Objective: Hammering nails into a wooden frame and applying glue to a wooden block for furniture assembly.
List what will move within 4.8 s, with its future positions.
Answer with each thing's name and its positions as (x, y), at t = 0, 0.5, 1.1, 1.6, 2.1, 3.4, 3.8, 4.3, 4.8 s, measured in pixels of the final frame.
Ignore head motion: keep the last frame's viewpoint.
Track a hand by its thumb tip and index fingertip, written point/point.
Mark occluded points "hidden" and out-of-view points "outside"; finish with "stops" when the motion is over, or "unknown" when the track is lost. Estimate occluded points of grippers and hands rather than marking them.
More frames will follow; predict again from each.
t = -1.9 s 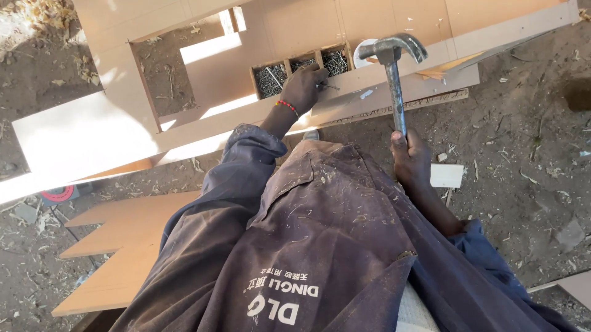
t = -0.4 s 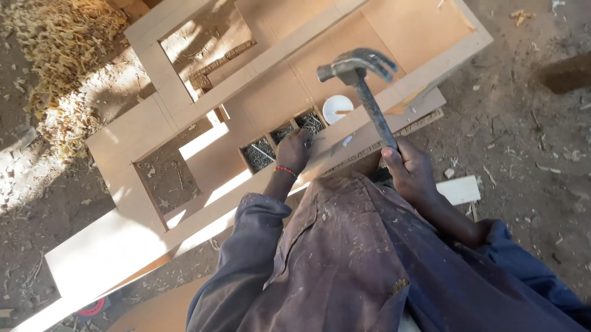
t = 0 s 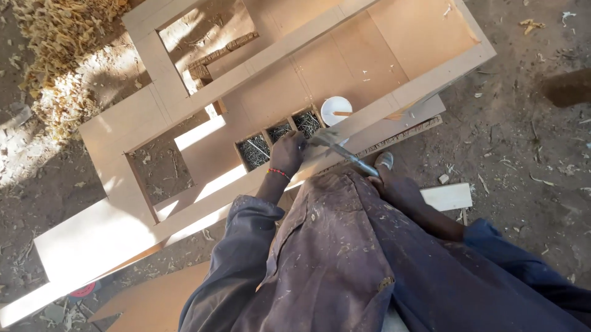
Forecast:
claw hammer: (345, 154) (382, 111) (366, 122) (380, 138) (469, 125) (495, 95) (555, 77) (570, 53) (537, 76)
small metal nail: (311, 142) (311, 142) (314, 142) hidden hidden (438, 78) (456, 62) (471, 58) (470, 61)
left hand: (305, 146)/(303, 146) (305, 148)/(301, 144) (304, 150)/(301, 143) (306, 139)/(304, 137) (406, 90)/(403, 88) (427, 72)/(429, 73) (443, 65)/(444, 64) (459, 60)/(461, 58) (455, 60)/(461, 59)
right hand: (371, 175)/(379, 171) (388, 156)/(387, 161) (379, 159)/(382, 161) (389, 171)/(392, 182) (466, 165)/(453, 176) (512, 123)/(512, 132) (555, 119)/(541, 131) (576, 95)/(563, 106) (551, 102)/(552, 112)

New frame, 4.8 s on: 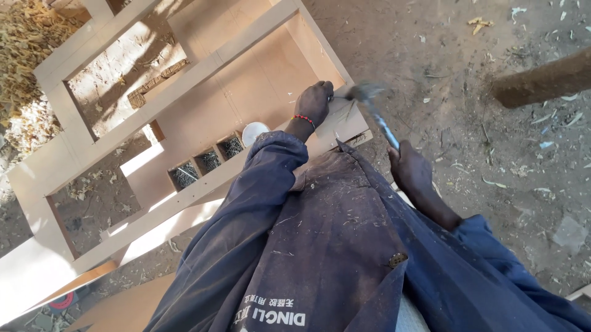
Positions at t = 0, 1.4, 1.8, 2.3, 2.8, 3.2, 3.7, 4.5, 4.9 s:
claw hammer: (379, 118) (381, 103) (396, 105) (310, 94) (241, 132) (187, 167) (183, 140) (244, 113) (248, 105)
small metal nail: (338, 97) (342, 83) hidden hidden hidden hidden hidden hidden hidden
left hand: (324, 96)/(330, 95) (335, 88)/(333, 87) (330, 101)/(332, 103) (324, 153)/(323, 149) (280, 177)/(277, 166) (237, 196)/(234, 180) (172, 216)/(173, 203) (171, 220)/(180, 212) (154, 202)/(169, 210)
right hand: (387, 144)/(398, 151) (389, 138)/(396, 143) (396, 144)/(395, 155) (329, 142)/(334, 142) (272, 168)/(277, 160) (220, 193)/(228, 187) (208, 169)/(225, 173) (266, 131)/(271, 121) (271, 128)/(280, 121)

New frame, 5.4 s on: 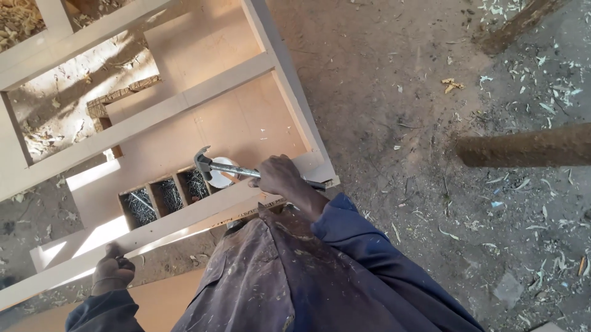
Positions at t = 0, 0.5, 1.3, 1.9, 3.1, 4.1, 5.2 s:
claw hammer: (229, 169) (239, 168) (254, 170) (240, 169) (176, 190) (195, 327) (236, 325)
thick wooden block: hidden hidden hidden hidden hidden (267, 292) (352, 240)
left hand: (111, 239)/(112, 253) (124, 243)/(126, 256) (126, 246)/(131, 258) (130, 245)/(134, 249) (155, 316)/(167, 302) (181, 313)/(190, 320) (226, 304)/(230, 309)
right hand: (247, 184)/(265, 179) (260, 188)/(273, 183) (271, 193)/(283, 190) (257, 195)/(266, 186) (206, 210)/(210, 205) outside (327, 241)/(321, 230)

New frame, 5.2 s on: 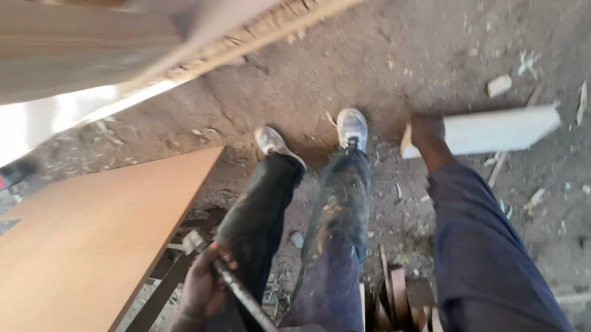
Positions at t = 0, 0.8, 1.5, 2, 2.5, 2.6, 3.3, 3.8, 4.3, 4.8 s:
thick wooden block: (485, 132) (447, 257) (547, 289) hidden hidden hidden hidden hidden hidden hidden
right hand: (419, 128)/(409, 105) (488, 309)/(522, 273) outside unknown

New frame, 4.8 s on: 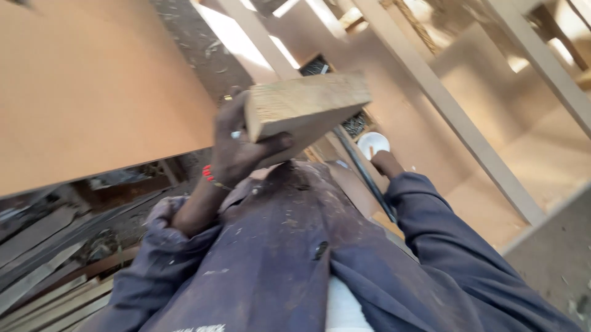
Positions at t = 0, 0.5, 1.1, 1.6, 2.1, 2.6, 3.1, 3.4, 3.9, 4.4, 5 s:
thick wooden block: (305, 115) (285, 113) (302, 116) (310, 116) (320, 98) (313, 95) (316, 101) (318, 108) (327, 115) (327, 122) (293, 120)
flat wooden glue stick: (372, 153) (373, 158) (378, 155) (382, 154) (375, 158) (394, 164) (396, 169) (397, 165) (398, 167) (409, 176) (399, 170)
left hand: (297, 138)/(273, 105) (277, 144)/(255, 106) (300, 135)/(275, 101) (304, 139)/(283, 106) (313, 120)/(286, 95) (306, 115)/(291, 75) (309, 120)/(294, 84) (312, 125)/(296, 90) (324, 131)/(306, 98) (325, 138)/(309, 109) (290, 137)/(271, 110)
right hand: (368, 165)/(374, 164) (373, 173)/(377, 178) (387, 162)/(385, 162) (391, 159)/(391, 163) (384, 160)/(381, 159) (403, 174)/(401, 169) (406, 179)/(404, 172) (401, 178)/(402, 173) (403, 178)/(401, 173) (414, 181)/(408, 177) (409, 181)/(406, 175)

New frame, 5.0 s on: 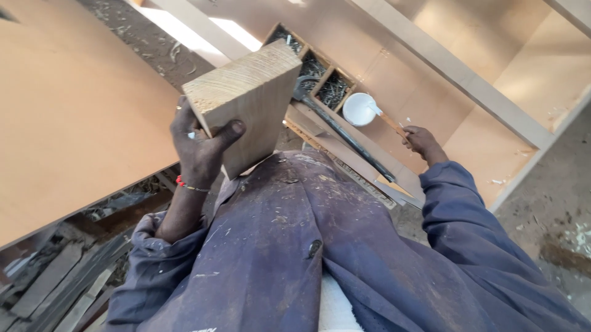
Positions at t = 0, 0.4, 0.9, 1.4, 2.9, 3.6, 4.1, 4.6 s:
thick wooden block: (245, 103) (237, 101) (233, 76) (196, 78) (192, 75) (187, 75) (186, 80) (191, 76)
flat wooden glue stick: (392, 124) (396, 124) (319, 99) (272, 105) (284, 138) (252, 121) (283, 72) (280, 95)
left hand: (246, 123)/(220, 99) (238, 120)/(210, 94) (240, 108)/(214, 85) (210, 114)/(176, 89) (205, 113)/(173, 87) (200, 111)/(172, 95) (201, 118)/(163, 89) (206, 114)/(172, 93)
right hand: (405, 133)/(401, 128) (404, 129)/(398, 125) (341, 116)/(324, 107) (295, 137)/(279, 99) (273, 130)/(247, 102) (272, 137)/(234, 112) (297, 83)/(273, 59) (293, 106)/(272, 88)

